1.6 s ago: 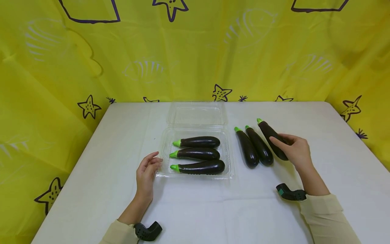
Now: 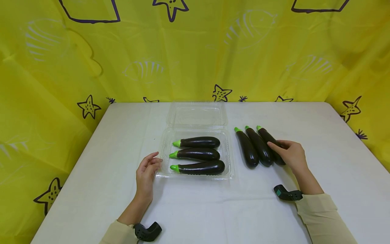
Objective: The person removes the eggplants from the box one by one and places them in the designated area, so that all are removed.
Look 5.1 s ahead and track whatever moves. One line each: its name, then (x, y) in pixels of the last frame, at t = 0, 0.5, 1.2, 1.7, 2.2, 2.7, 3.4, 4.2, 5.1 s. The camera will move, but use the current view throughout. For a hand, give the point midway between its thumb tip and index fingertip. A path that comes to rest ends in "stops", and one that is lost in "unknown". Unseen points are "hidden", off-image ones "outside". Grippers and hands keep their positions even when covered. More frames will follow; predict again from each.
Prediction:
right hand: (277, 143) (279, 137) (254, 133) (232, 142) (219, 144) (213, 143) (212, 140) (211, 141) (211, 144)

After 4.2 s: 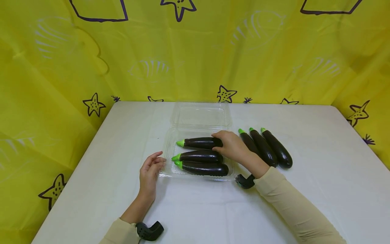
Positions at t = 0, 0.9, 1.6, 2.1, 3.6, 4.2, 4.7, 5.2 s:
dark purple eggplant with green stem: (201, 142) (202, 143) (204, 139) (211, 132) (269, 127) (289, 135) (293, 142) (291, 145)
right hand: (215, 142) (215, 144) (219, 142) (227, 137) (282, 138) (301, 145) (303, 152) (302, 156)

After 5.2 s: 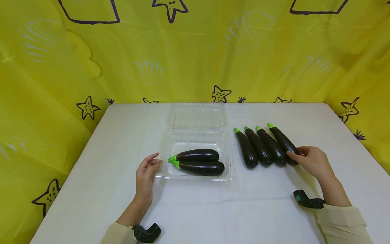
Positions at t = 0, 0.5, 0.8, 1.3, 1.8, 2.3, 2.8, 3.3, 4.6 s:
right hand: (296, 153) (295, 153) (296, 152) (296, 151) (298, 142) (276, 137) (255, 141) (235, 145) (206, 152)

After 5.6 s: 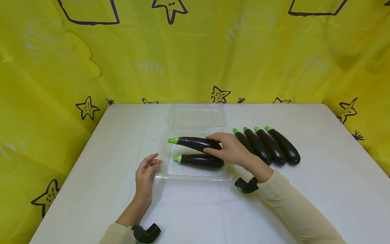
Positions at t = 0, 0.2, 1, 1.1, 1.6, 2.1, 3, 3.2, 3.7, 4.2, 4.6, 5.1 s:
dark purple eggplant with green stem: (196, 143) (200, 140) (224, 130) (227, 129) (246, 125) (263, 124) (290, 130) (295, 132) (299, 137) (297, 141) (296, 143) (292, 142)
right hand: (208, 145) (212, 142) (236, 133) (239, 132) (258, 129) (275, 130) (303, 136) (307, 138) (310, 142) (308, 146) (307, 147) (304, 147)

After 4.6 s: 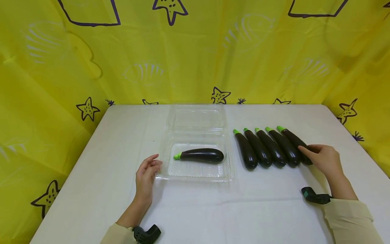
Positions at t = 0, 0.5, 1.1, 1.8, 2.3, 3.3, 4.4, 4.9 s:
dark purple eggplant with green stem: (200, 155) (200, 155) (200, 155) (200, 155) (200, 155) (200, 155) (198, 155) (208, 136)
right hand: (307, 148) (304, 148) (307, 145) (285, 129) (253, 135) (217, 153) (210, 156) (221, 141)

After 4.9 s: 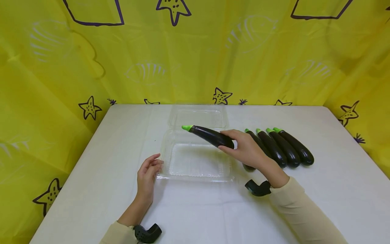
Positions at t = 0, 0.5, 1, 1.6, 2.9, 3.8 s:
dark purple eggplant with green stem: (210, 136) (225, 135) (249, 125) (286, 126) (304, 137) (304, 141)
right hand: (223, 141) (238, 133) (264, 126) (303, 128) (323, 140) (320, 146)

